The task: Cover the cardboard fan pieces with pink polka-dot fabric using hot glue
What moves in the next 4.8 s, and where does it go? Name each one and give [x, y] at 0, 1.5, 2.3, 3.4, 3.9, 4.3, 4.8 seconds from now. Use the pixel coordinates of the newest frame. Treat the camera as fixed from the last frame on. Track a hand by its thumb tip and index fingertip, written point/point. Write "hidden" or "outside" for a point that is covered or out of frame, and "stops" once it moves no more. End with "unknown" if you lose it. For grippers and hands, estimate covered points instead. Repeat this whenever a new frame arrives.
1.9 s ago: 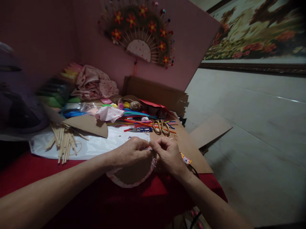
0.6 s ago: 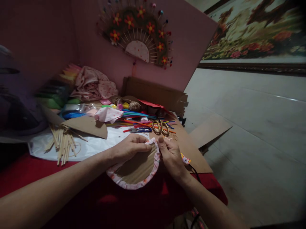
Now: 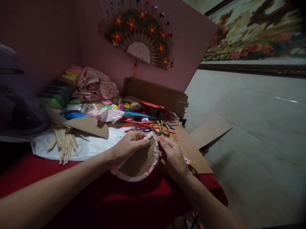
right hand: [161, 135]/[155, 146] [152, 144]/[152, 148] [153, 148]/[152, 150] [152, 150]/[150, 153] [153, 148]/[153, 153] [152, 150]/[151, 154] [152, 147]/[152, 151]

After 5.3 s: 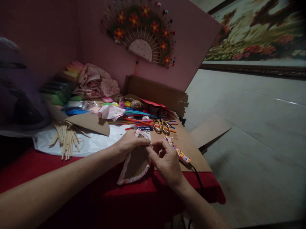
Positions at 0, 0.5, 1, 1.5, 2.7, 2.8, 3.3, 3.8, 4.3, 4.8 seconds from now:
cardboard semicircle with pink fabric edging: [137, 163] [139, 164] [150, 164] [155, 168] [156, 169] [155, 168] [154, 158] [156, 153] [156, 159] [155, 162]
floral hot glue gun: [178, 151] [178, 151] [178, 151] [178, 151] [178, 151] [177, 151] [175, 150] [188, 140] [220, 141] [173, 152]
left hand: [152, 144]/[149, 142] [151, 143]/[149, 142] [150, 140]/[146, 138] [156, 146]/[151, 145] [157, 149]/[150, 147] [155, 147]/[150, 146] [151, 141]/[146, 142] [149, 141]/[146, 142] [151, 145]/[149, 145] [151, 146]/[150, 145]
right hand: [150, 148]/[152, 149] [150, 145]/[152, 148] [151, 149]/[153, 144] [151, 152]/[153, 149] [156, 142]/[157, 146] [162, 139]/[162, 145] [178, 157]/[174, 147] [186, 151]/[185, 141] [199, 159]/[190, 148] [170, 157]/[168, 171]

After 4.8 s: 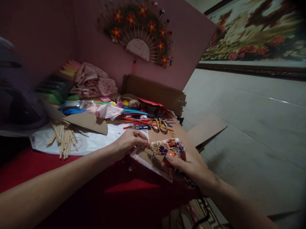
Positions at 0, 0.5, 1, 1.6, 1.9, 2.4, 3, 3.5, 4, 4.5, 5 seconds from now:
right hand: [167, 154]/[165, 167] [161, 152]/[164, 168] [161, 153]/[167, 168] [163, 152]/[172, 169] [165, 150]/[172, 168] [165, 151]/[167, 167] [165, 151]/[165, 159] [163, 153]/[165, 166] [164, 151]/[169, 165] [163, 152]/[163, 158] [159, 154]/[158, 162]

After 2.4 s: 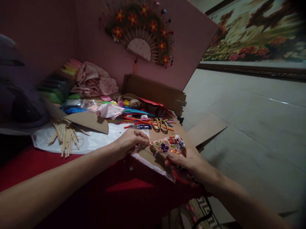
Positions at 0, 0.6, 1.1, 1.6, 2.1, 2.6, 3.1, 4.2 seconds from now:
right hand: [166, 150]/[168, 166] [166, 150]/[166, 158] [164, 152]/[166, 165] [165, 150]/[171, 164] [164, 151]/[164, 157] [160, 153]/[159, 161] [160, 152]/[160, 156] [166, 143]/[168, 165]

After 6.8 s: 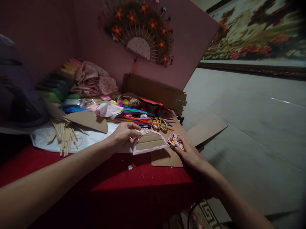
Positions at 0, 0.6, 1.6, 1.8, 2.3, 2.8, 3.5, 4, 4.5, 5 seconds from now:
cardboard semicircle with pink fabric edging: [149, 142] [143, 140] [140, 142] stops
plain cardboard semicircle: [87, 121] [87, 121] [90, 122] [97, 127] [95, 131] stops
left hand: [142, 135]/[141, 130] [137, 129]/[136, 128] [93, 101]/[90, 97] [96, 108]/[93, 108] [82, 99]/[81, 104] [90, 105]/[84, 108] [98, 104]/[79, 106] [95, 101]/[77, 101] [95, 99]/[78, 103] [95, 98]/[76, 102]
right hand: [175, 145]/[176, 137] [173, 136]/[173, 131] [152, 123]/[151, 124] [152, 124]/[150, 126] [151, 124]/[150, 126] [151, 125]/[149, 127] [150, 125]/[149, 127] [149, 125]/[148, 128] stops

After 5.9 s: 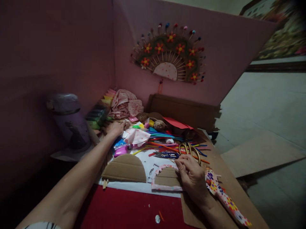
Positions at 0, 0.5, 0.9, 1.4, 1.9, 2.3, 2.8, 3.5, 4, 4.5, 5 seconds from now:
floral hot glue gun: [220, 192] [220, 192] [220, 192] [220, 192] [220, 192] [220, 192] [220, 192] [220, 192] [220, 192] [220, 192] [211, 181]
plain cardboard semicircle: [125, 169] [125, 169] [125, 169] [125, 169] [125, 169] [125, 169] [125, 169] [128, 167] [137, 170] [141, 191] [141, 191]
translucent glue stick: hidden hidden hidden hidden hidden hidden [89, 142] [180, 184] [184, 185] [185, 184] [162, 162]
right hand: [178, 163]/[175, 165] [177, 163]/[175, 165] [177, 163]/[175, 165] [176, 164]/[175, 167] [176, 164]/[174, 167] [176, 164]/[175, 169] [175, 168]/[173, 164] [186, 169]/[180, 171] [187, 168]/[183, 170] [191, 166]/[187, 158] [216, 168]/[213, 165]

